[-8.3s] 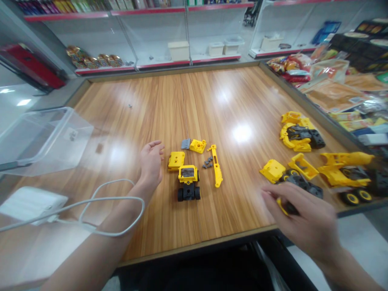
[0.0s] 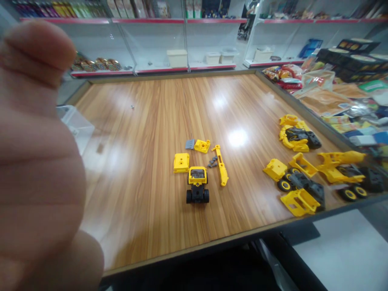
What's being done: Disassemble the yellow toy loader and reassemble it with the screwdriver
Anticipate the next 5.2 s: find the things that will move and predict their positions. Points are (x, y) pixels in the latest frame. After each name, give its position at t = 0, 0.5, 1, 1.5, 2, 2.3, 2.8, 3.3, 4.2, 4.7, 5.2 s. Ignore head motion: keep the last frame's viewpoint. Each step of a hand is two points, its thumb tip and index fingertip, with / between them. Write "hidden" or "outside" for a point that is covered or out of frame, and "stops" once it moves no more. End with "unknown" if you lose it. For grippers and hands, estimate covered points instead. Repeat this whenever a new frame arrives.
small black screwdriver: hidden hidden hidden (211, 144) (211, 145) (219, 152) (215, 174) (215, 171) (215, 166) (217, 160) (214, 160)
gray plastic roof plate: (190, 144) (190, 144) (190, 144) (188, 148) (187, 144) (183, 151) (180, 150) (183, 152) (191, 156) (198, 154) (206, 156)
toy truck chassis with yellow cab: (198, 184) (198, 184) (198, 184) (198, 184) (198, 184) (198, 184) (192, 189) (192, 164) (195, 162) (197, 160) (194, 161)

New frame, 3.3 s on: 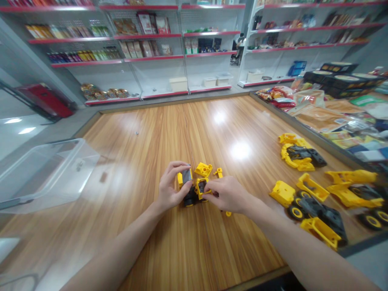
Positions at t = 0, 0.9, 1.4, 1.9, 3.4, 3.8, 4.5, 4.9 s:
small black screwdriver: (220, 201) (220, 196) (222, 190) (218, 189) (221, 187) (224, 181) (225, 185) (222, 188)
gray plastic roof plate: (187, 175) (195, 180) (202, 177) (210, 179) (213, 185) (211, 187) (207, 187) (203, 188)
left hand: (190, 182)/(189, 169) (198, 187)/(198, 179) (197, 188)/(193, 168) (201, 189)/(200, 184) (208, 199)/(208, 183) (206, 199)/(208, 185) (201, 199)/(203, 185) (195, 197)/(203, 187)
right hand: (206, 196)/(209, 195) (204, 189)/(204, 188) (211, 176)/(207, 177) (206, 184)/(205, 175) (209, 180)/(208, 178) (216, 178)/(216, 181) (215, 185)/(216, 187) (209, 186)/(208, 184)

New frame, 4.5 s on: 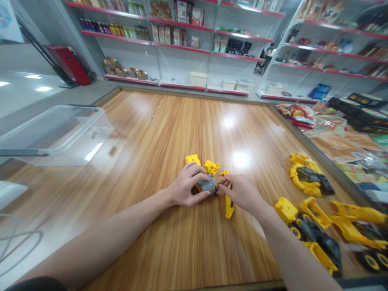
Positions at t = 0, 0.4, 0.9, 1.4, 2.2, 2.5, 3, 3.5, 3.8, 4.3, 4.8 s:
small black screwdriver: (230, 188) (229, 190) (226, 191) (228, 179) (223, 179) (224, 178) (223, 177) (220, 176) (221, 180) (221, 182) (221, 184)
gray plastic roof plate: (207, 185) (204, 185) (203, 186) (202, 186) (200, 185) (200, 184) (200, 183) (198, 181) (199, 183) stops
toy truck chassis with yellow cab: (204, 187) (206, 184) (205, 185) (203, 183) stops
small gray screw: (217, 187) (213, 182) (211, 179) (210, 182) (209, 180) (208, 180) (208, 178) (206, 176) (207, 179) (207, 179) hidden
right hand: (220, 186)/(220, 187) (216, 185)/(215, 183) (215, 182)/(211, 180) (224, 171)/(220, 176) (219, 175)/(217, 178) (218, 175)/(218, 178) (220, 175)/(219, 173) (219, 175)/(220, 176) (214, 183)/(214, 179) (215, 182)/(213, 180) (213, 183)/(212, 182)

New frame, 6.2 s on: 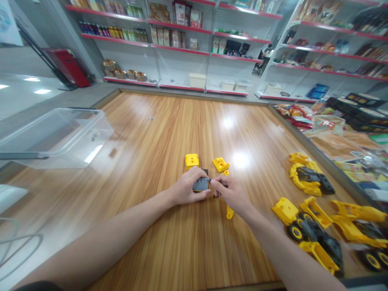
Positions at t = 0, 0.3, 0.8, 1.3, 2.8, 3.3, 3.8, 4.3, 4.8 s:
small black screwdriver: (222, 183) (221, 184) (222, 187) (221, 188) (220, 188) (221, 188) (222, 188) (223, 187) (236, 176)
left hand: (208, 192)/(208, 182) (209, 194)/(209, 182) (208, 197)/(211, 184) (207, 197)/(210, 185) (207, 198)/(210, 185) (207, 198)/(210, 186) (207, 198)/(210, 186) (207, 198)/(210, 186) (188, 165)/(193, 163)
right hand: (213, 182)/(212, 188) (214, 185)/(211, 183) (215, 188)/(212, 186) (213, 188)/(211, 187) (213, 189)/(211, 188) (212, 188)/(211, 189) (212, 187)/(211, 190) (213, 186)/(212, 189) (230, 173)/(228, 174)

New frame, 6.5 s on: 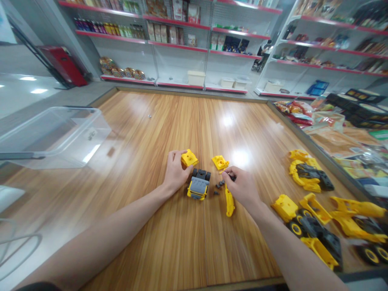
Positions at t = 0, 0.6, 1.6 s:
small black screwdriver: (231, 178) (226, 185) (227, 189)
gray plastic roof plate: (199, 186) (195, 185) (186, 175)
square yellow body block: (189, 158) (208, 173) (211, 181)
left hand: (191, 165)/(188, 153) (207, 190)/(201, 172) (185, 175)/(200, 173)
right hand: (224, 173)/(223, 176) (214, 184)/(211, 181) (216, 178)/(218, 185)

